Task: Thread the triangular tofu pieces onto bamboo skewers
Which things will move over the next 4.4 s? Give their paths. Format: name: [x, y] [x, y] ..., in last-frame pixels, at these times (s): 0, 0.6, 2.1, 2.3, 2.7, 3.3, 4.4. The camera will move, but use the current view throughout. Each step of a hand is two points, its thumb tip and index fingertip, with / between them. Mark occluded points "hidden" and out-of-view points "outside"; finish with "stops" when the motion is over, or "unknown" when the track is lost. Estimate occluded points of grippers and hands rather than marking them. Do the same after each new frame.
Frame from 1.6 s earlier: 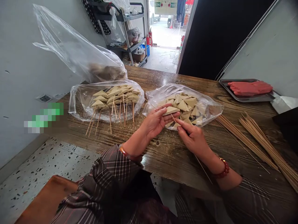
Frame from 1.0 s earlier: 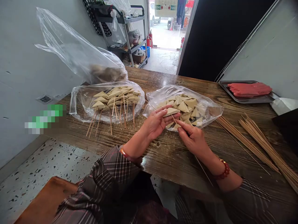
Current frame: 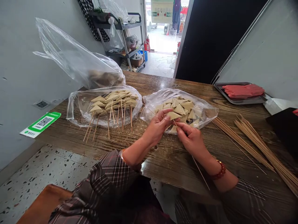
thin bamboo skewer: [191, 154] [189, 154] [183, 146] [185, 142] [196, 132] stops
triangular tofu piece: [173, 116] [171, 118] [169, 115] [174, 118] [190, 107] [186, 109] [187, 110]
left hand: [173, 116]/[174, 111] [172, 114]/[177, 114] [169, 111]/[173, 113] [176, 115]/[180, 116] [170, 117]/[172, 117] [168, 129]/[166, 125] [170, 126]/[173, 123]
right hand: [177, 128]/[171, 124] [175, 130]/[169, 129] [174, 129]/[169, 129] [176, 127]/[171, 127] [192, 117]/[187, 114] [189, 118]/[183, 117] [189, 119]/[185, 116]

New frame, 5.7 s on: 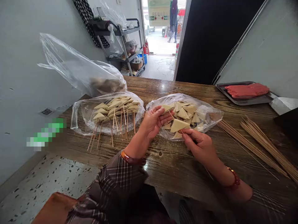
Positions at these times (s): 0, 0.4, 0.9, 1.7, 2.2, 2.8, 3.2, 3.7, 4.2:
thin bamboo skewer: [191, 145] [189, 146] [190, 146] [192, 147] [190, 146] [190, 147] [190, 148] [187, 144] [185, 139]
triangular tofu piece: [167, 108] [167, 109] [167, 109] [171, 111] [172, 112] [173, 114] [174, 115] [171, 115] [169, 112]
left hand: [166, 109]/[163, 108] [164, 108]/[166, 103] [163, 108]/[166, 104] [171, 111]/[169, 107] [170, 108]/[173, 107] [174, 111]/[178, 113] [174, 112]/[179, 114] [170, 109]/[174, 110] [176, 115]/[180, 114]

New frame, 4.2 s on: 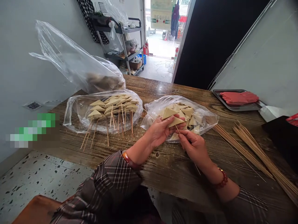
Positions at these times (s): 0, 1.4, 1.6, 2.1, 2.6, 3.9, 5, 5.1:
thin bamboo skewer: [183, 141] [185, 141] [185, 141] [186, 141] [200, 127] [185, 142] stops
triangular tofu piece: [176, 122] [177, 127] [176, 126] [179, 127] [197, 116] [178, 131] stops
triangular tofu piece: [169, 114] [174, 117] [173, 117] [176, 118] [194, 107] [172, 123] stops
left hand: [176, 117]/[179, 116] [176, 115]/[181, 118] [175, 114]/[180, 118] [179, 115]/[183, 118] [179, 129]/[183, 128] [160, 108]/[163, 107] [163, 112]/[165, 108] [165, 111]/[167, 108]
right hand: [179, 135]/[175, 133] [179, 134]/[175, 135] [179, 134]/[175, 134] [181, 132]/[180, 139] [198, 122]/[194, 125] [182, 137]/[179, 140] stops

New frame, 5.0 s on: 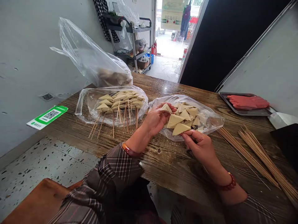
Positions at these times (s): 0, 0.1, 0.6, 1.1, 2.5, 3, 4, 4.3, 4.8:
left hand: [168, 109]/[170, 105] [170, 108]/[172, 105] [167, 106]/[174, 108] [161, 105]/[165, 99] [162, 105]/[166, 99] [167, 106]/[169, 99] [169, 106]/[172, 99] [171, 107]/[174, 102] [173, 107]/[175, 105]

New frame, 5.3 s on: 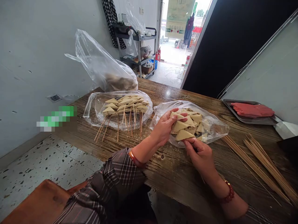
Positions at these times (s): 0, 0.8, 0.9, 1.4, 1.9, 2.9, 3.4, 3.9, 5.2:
thin bamboo skewer: [189, 148] [192, 149] [191, 149] [187, 147] [187, 147] [125, 117] [115, 115] [109, 117] [109, 117]
triangular tofu piece: [184, 135] [184, 133] [184, 133] [180, 130] [180, 130] [120, 111] [115, 109] [112, 107] [112, 107]
triangular tofu piece: [179, 127] [180, 125] [180, 125] [177, 122] [176, 122] [116, 108] [115, 105] stops
triangular tofu piece: [177, 116] [180, 117] [180, 116] [176, 114] [175, 114] [114, 106] [115, 102] [115, 100] [115, 100]
right hand: [185, 141]/[182, 145] [186, 140]/[184, 145] [186, 140]/[183, 144] [185, 141]/[180, 139] [185, 141]/[181, 139] [126, 116]/[131, 122] [116, 111]/[119, 115] [133, 102]/[137, 105] [247, 145]/[244, 145]

